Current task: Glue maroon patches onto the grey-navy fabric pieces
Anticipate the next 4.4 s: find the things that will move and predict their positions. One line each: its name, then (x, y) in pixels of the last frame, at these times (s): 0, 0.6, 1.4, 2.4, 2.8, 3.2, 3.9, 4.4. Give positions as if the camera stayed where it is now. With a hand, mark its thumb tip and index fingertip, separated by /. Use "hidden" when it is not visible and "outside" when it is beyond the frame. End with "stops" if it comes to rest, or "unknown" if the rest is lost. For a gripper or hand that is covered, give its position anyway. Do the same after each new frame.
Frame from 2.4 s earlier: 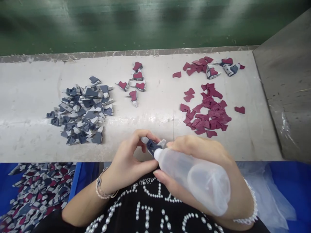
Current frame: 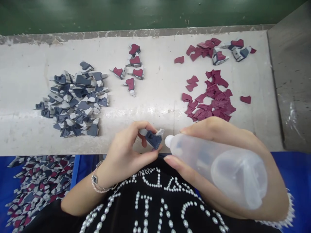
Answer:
translucent glue bottle: (216, 167) (218, 171) hidden (147, 102) (155, 99) stops
grey-navy piece: (153, 138) (153, 138) (147, 135) (134, 117) (139, 131) (146, 129) (152, 130) (153, 129)
maroon patch: hidden hidden hidden hidden (186, 97) (176, 110) (157, 133) (156, 132)
left hand: (157, 147)/(155, 131) (155, 148)/(155, 132) (156, 144)/(149, 129) (146, 121)/(134, 116) (149, 136)/(140, 129) (156, 135)/(147, 128) (162, 135)/(153, 129) (159, 137)/(154, 130)

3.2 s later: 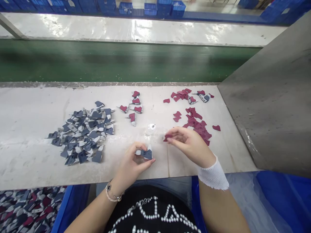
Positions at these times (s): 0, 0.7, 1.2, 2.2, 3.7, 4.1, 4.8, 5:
translucent glue bottle: (152, 129) (152, 129) (152, 129) (152, 129) (152, 129) (156, 130) (198, 160) (189, 158)
grey-navy piece: (145, 154) (150, 155) (151, 154) (154, 159) (130, 106) stops
maroon patch: (168, 137) (154, 157) (153, 156) (154, 165) (130, 105) stops
left hand: (154, 159)/(147, 153) (159, 159)/(152, 153) (157, 161)/(153, 154) (157, 165)/(153, 163) (120, 111)/(117, 105) (100, 116)/(100, 113) (155, 168)/(149, 146) (154, 166)/(149, 145)
right hand: (168, 138)/(167, 136) (157, 154)/(161, 155) (155, 152)/(159, 150) (159, 163)/(151, 156) (160, 135)/(168, 136) (154, 134)/(153, 124) (196, 163)/(189, 155) (182, 172)/(174, 149)

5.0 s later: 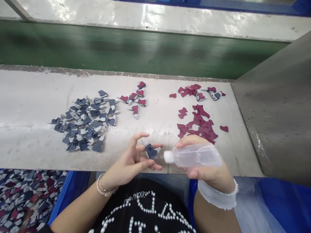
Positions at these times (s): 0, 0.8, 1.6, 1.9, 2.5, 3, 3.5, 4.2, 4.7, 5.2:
translucent glue bottle: (194, 157) (177, 165) (175, 168) (176, 168) (176, 166) (177, 167) (185, 165) (186, 166) (185, 165) (200, 154)
grey-navy piece: (151, 151) (147, 155) (146, 155) (147, 155) (147, 154) (147, 155) (148, 155) (149, 155) (149, 155) (144, 151)
left hand: (154, 161)/(150, 139) (154, 169)/(147, 151) (154, 170)/(149, 152) (155, 170)/(150, 151) (154, 167)/(150, 151) (152, 167)/(149, 150) (155, 164)/(148, 150) (156, 166)/(148, 150) (156, 166)/(148, 150) (153, 162)/(143, 147)
right hand: (185, 171)/(178, 146) (153, 169)/(165, 160) (153, 169)/(161, 163) (152, 169)/(161, 162) (154, 172)/(166, 166) (152, 173)/(165, 164) (159, 166)/(171, 166) (161, 164)/(171, 163) (160, 166)/(168, 159) (171, 158)/(179, 145)

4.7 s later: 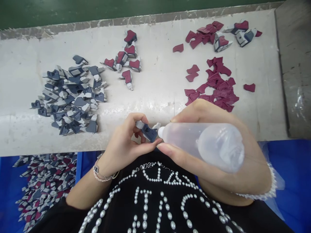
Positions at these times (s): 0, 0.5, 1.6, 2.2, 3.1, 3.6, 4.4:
translucent glue bottle: (203, 142) (240, 123) (138, 95) stops
grey-navy piece: (149, 131) (142, 126) (135, 123) (147, 125) (150, 121) (146, 119) (146, 119)
maroon patch: hidden hidden hidden (195, 95) (175, 126) (157, 122) (150, 121)
left hand: (159, 142)/(147, 125) (155, 138)/(140, 122) (151, 132)/(136, 122) (160, 134)/(149, 123) (163, 128)/(150, 120) (154, 126)/(146, 119) (155, 126)/(148, 117)
right hand: (162, 145)/(174, 135) (178, 133)/(192, 113) (172, 99)/(171, 82) (197, 97)/(193, 97) (177, 127)/(177, 130) (159, 125)/(166, 123) (154, 117)/(162, 122)

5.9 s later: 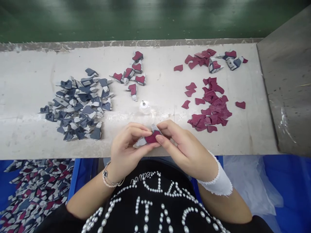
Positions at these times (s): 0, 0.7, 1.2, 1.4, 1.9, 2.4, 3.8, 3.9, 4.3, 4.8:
translucent glue bottle: (144, 106) (144, 106) (144, 106) (144, 106) (144, 106) (142, 110) (217, 144) (207, 138) (211, 137) (231, 165)
grey-navy piece: (151, 137) (155, 139) (152, 141) (153, 141) (169, 138) (154, 71) stops
maroon patch: (153, 137) (155, 145) (160, 144) (162, 144) (167, 143) (155, 69) stops
grey-navy piece: (106, 106) (106, 106) (106, 106) (106, 106) (106, 106) hidden (153, 124) (155, 125) (155, 135) (147, 140)
left hand: (158, 144)/(151, 135) (156, 147)/(156, 141) (158, 147)/(157, 142) (158, 145)/(158, 143) (156, 154)/(156, 137) (104, 107)/(116, 104) (159, 140)/(155, 126) (154, 132)/(150, 124) (163, 143)/(153, 122) (160, 146)/(150, 138)
right hand: (159, 134)/(156, 135) (162, 143)/(153, 145) (160, 145)/(149, 143) (157, 147)/(148, 144) (171, 138)/(165, 134) (148, 118)/(146, 96) (200, 149)/(185, 121) (190, 147)/(184, 122) (190, 139)/(191, 121) (198, 170)/(194, 141)

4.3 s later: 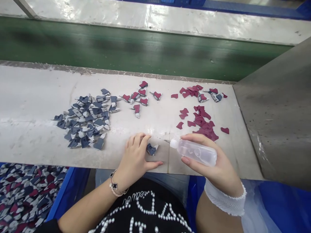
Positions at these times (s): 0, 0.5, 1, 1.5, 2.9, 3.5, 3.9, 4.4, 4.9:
translucent glue bottle: (194, 151) (201, 168) (188, 178) (184, 179) (187, 186) (188, 182) (187, 181) (186, 178) (210, 174)
grey-navy piece: (152, 150) (145, 153) (151, 164) (150, 165) (152, 163) (152, 158) (152, 159) (151, 160) (148, 159)
left hand: (159, 158)/(151, 138) (157, 160)/(148, 152) (156, 172)/(151, 160) (158, 173)/(153, 162) (151, 173)/(152, 160) (154, 164)/(151, 156) (154, 164)/(151, 157) (153, 165)/(151, 157) (158, 169)/(148, 156)
right hand: (181, 154)/(182, 139) (185, 178)/(182, 154) (161, 180)/(175, 165) (159, 178)/(173, 168) (161, 185)/(172, 177) (163, 182)/(174, 175) (162, 182)/(173, 176) (161, 177)/(173, 170) (181, 178)/(188, 160)

